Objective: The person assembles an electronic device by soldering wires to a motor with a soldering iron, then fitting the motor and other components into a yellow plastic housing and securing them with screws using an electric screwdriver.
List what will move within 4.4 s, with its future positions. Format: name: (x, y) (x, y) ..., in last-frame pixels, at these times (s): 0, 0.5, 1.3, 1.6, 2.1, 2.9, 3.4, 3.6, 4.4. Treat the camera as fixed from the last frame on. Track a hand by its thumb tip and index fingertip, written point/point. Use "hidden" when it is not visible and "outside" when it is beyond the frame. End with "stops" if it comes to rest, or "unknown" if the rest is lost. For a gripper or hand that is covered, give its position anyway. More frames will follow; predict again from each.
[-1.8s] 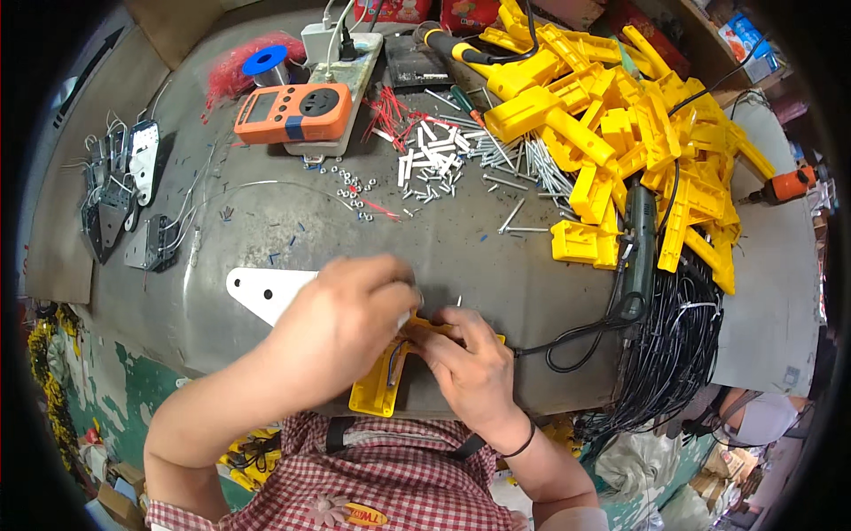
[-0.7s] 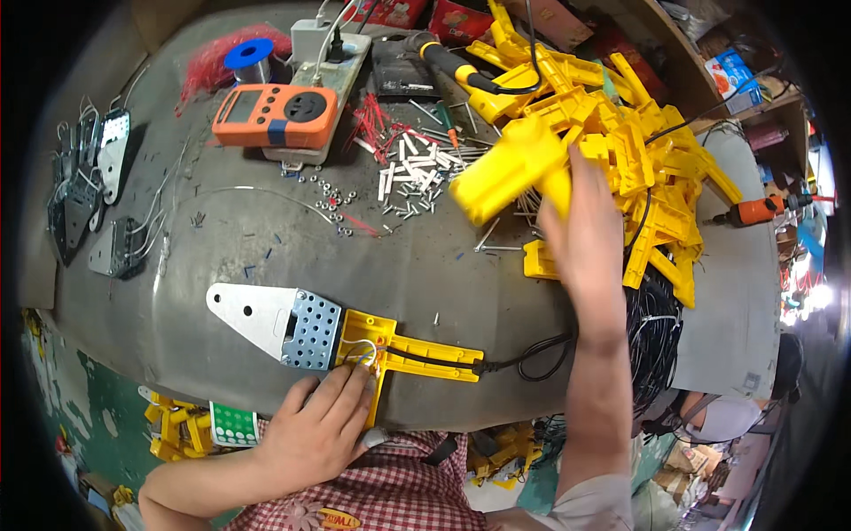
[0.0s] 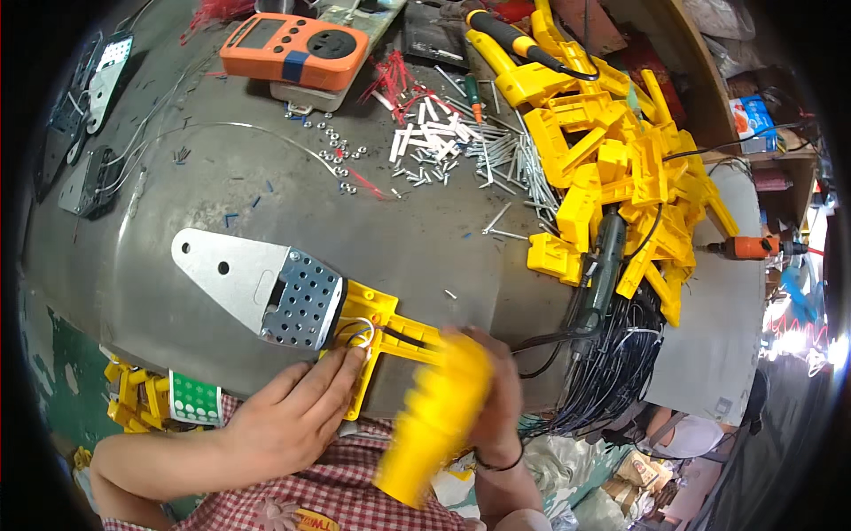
yellow housing base with metal heating plate and cord: (350, 316) (321, 323) (299, 321) (295, 318) (319, 311) (336, 316) stops
yellow T-shaped housing cover: (439, 409) (361, 350) (357, 337) (355, 331) (377, 313) (388, 342) stops
short silver screw: (451, 293) (451, 293) (451, 293) (451, 293) (479, 202) (466, 212) (392, 440) (387, 429) hidden
left hand: (325, 427)/(334, 388) (354, 369)/(350, 287) (356, 440)/(372, 437) (355, 434)/(363, 426) (390, 416)/(396, 407) (383, 177)/(404, 158) (323, 446)/(336, 422) (325, 441)/(337, 422) (380, 365)/(381, 283)
right hand: (428, 388)/(450, 336) (407, 360)/(432, 333) (411, 365)/(435, 338) (456, 323)/(452, 299) (479, 211)/(480, 197) (476, 209)/(479, 201) (405, 445)/(407, 430) (392, 438)/(397, 416) (429, 262)/(423, 238)

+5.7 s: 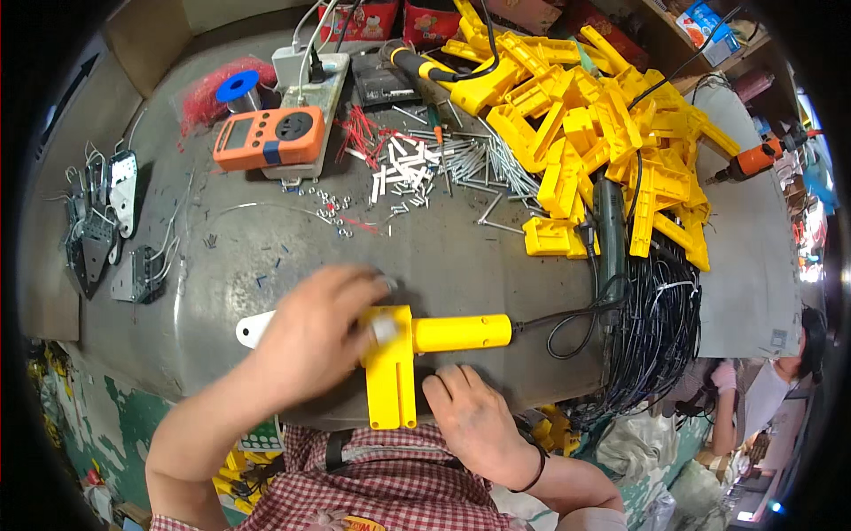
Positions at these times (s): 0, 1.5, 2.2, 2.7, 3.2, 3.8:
yellow housing base with metal heating plate and cord: (352, 332) (367, 324) (391, 348) (391, 348) (380, 354) (383, 332)
yellow T-shaped housing cover: (399, 349) (411, 344) (425, 349) (425, 349) (403, 355) (397, 355)
long silver bolt: (489, 208) (489, 208) (533, 210) (475, 385) (405, 371) hidden
long silver bolt: (503, 227) (503, 227) (503, 227) (460, 254) (410, 286) hidden
left hand: (377, 332)/(382, 287) (459, 360)/(492, 306) (453, 255)/(471, 244) (498, 274)/(517, 261) (388, 303)/(419, 271) (374, 335)/(394, 318)
right hand: (444, 409)/(435, 388) (508, 315)/(509, 298) (533, 181)/(531, 174) (498, 392)/(496, 376) (426, 396)/(424, 370) (578, 310)/(589, 292)

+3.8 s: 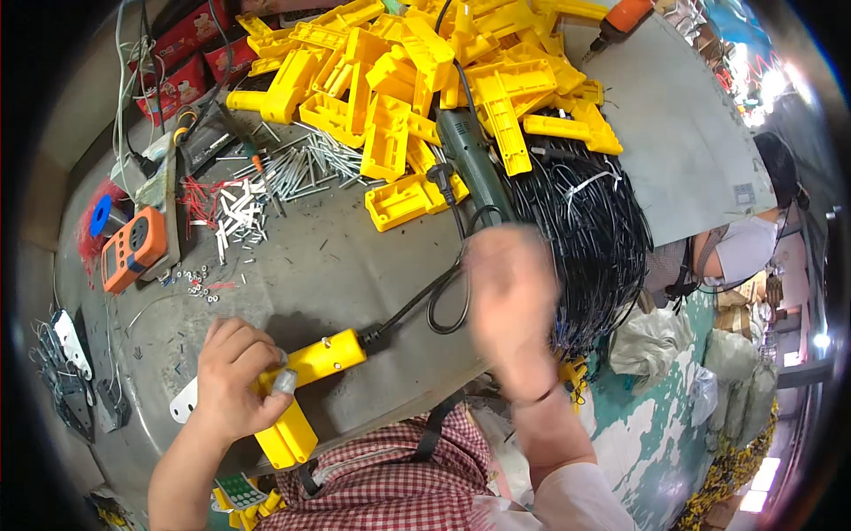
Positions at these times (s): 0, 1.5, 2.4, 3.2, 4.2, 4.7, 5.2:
yellow housing base with metal heating plate and cord: (246, 385) (230, 385) (208, 370) (227, 385) (242, 391) (238, 389) (246, 372)
yellow T-shaped housing cover: (282, 396) (282, 385) (262, 391) (277, 396) (294, 391) (290, 391) (302, 356)
dark green electric screwdriver: (475, 173) (182, 278) (376, 270) (361, 306) (319, 407) (278, 451) outside
left hand: (275, 378)/(277, 359) (342, 375)/(338, 347) (304, 360)/(332, 331) (350, 400)/(352, 360) (358, 386)/(354, 366) (352, 377)/(353, 345) (355, 329)/(353, 283)
right hand: (471, 270)/(476, 246) (371, 395)/(385, 155) (564, 369)/(573, 145) (470, 402)/(529, 165) (346, 445)/(317, 346) (413, 464)/(339, 355) (390, 519)/(306, 405)

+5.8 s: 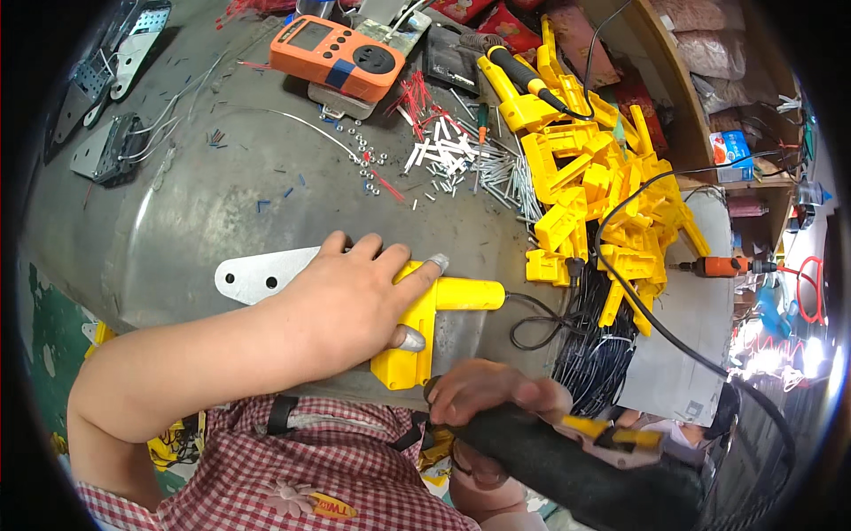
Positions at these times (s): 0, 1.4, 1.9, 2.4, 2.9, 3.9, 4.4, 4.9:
yellow housing base with metal heating plate and cord: (366, 285) (357, 333) (348, 322) (356, 338) (358, 332) (350, 334) (350, 335) (357, 336)
yellow T-shaped housing cover: (415, 308) (400, 371) (390, 364) (400, 359) (403, 358) (397, 355) stops
dark green electric screwdriver: (565, 465) (595, 391) (590, 387) (548, 362) (527, 348) (527, 358) (529, 355) (537, 355)
left hand: (400, 342)/(428, 267) (358, 378)/(412, 359) (356, 378)/(398, 358) (326, 378)/(371, 301) (329, 368)/(369, 261) (331, 326)/(318, 306) (321, 331)/(338, 309) (325, 339)/(349, 319)
right hand: (478, 496)/(511, 394) (565, 388)/(502, 321) (437, 381)/(446, 299) (607, 358)/(594, 332) (586, 345)/(573, 319) (583, 354)/(569, 326) (586, 357)/(574, 329) (589, 354)/(580, 331)

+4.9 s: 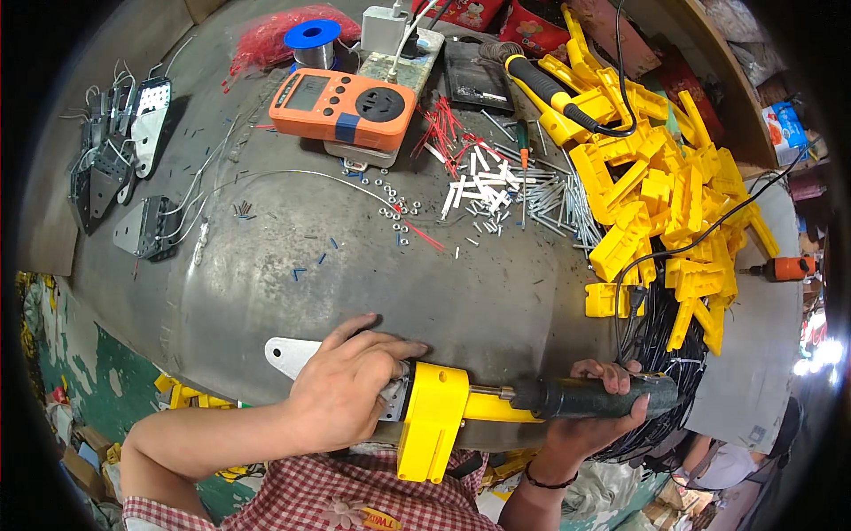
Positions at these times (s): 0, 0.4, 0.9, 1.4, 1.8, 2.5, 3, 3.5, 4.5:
yellow housing base with metal heating plate and cord: (402, 392) (405, 377) (399, 378) (403, 371) (403, 371) (398, 362) (393, 364) (383, 357) (197, 299)
yellow T-shaped housing cover: (439, 409) (449, 396) (446, 393) (446, 391) (446, 391) (445, 388) (439, 388) (433, 385) (198, 230)
dark green electric screwdriver: (592, 397) (598, 391) (593, 413) (593, 409) (593, 411) (593, 409) (591, 414) (611, 403) (684, 361)
left hand: (374, 391)/(393, 377) (384, 370)/(395, 333) (380, 406)/(420, 340) (374, 234)/(388, 211) (361, 257)/(382, 252) (370, 396)/(368, 386) (376, 395)/(377, 385) (365, 394)/(368, 372) (179, 283)/(179, 267)
right hand: (645, 396)/(639, 370) (658, 389)/(648, 356) (645, 419)/(642, 382) (645, 413)/(637, 374) (644, 412)/(635, 375) (643, 412)/(637, 378) (645, 417)/(635, 384) (652, 392)/(633, 365) (411, 115)/(420, 99)

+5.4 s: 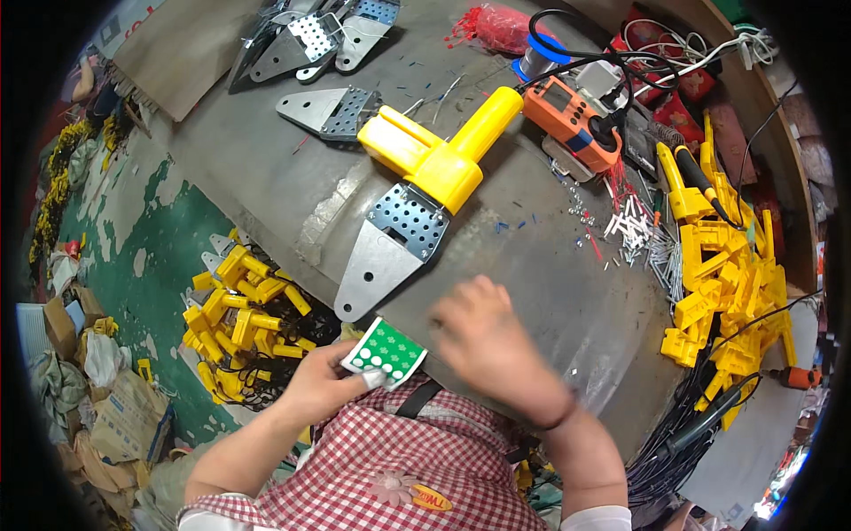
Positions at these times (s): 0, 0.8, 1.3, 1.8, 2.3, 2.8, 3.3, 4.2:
yellow housing base with metal heating plate and cord: (418, 210) (418, 216) (401, 214) (294, 298) (260, 328) hidden hidden hidden
yellow T-shaped housing cover: (436, 157) (435, 169) (422, 173) (288, 283) (241, 329) hidden hidden hidden
metal heating plate with white wires: (332, 114) (332, 114) (332, 114) (332, 114) (332, 114) (338, 124) (516, 316) (547, 339)
black plastic ring: hidden hidden hidden hidden hidden (593, 348) (594, 339) (555, 349)
left hand: (381, 379)/(383, 360) (379, 318)/(379, 291) (452, 128)/(461, 68) unknown
right hand: (441, 334)/(446, 315) (462, 138)/(463, 128) (592, 150)/(600, 134) (656, 139)/(651, 136) (687, 170)/(693, 155) (583, 356)/(594, 332) (587, 365)/(589, 336) (561, 376)/(613, 333)

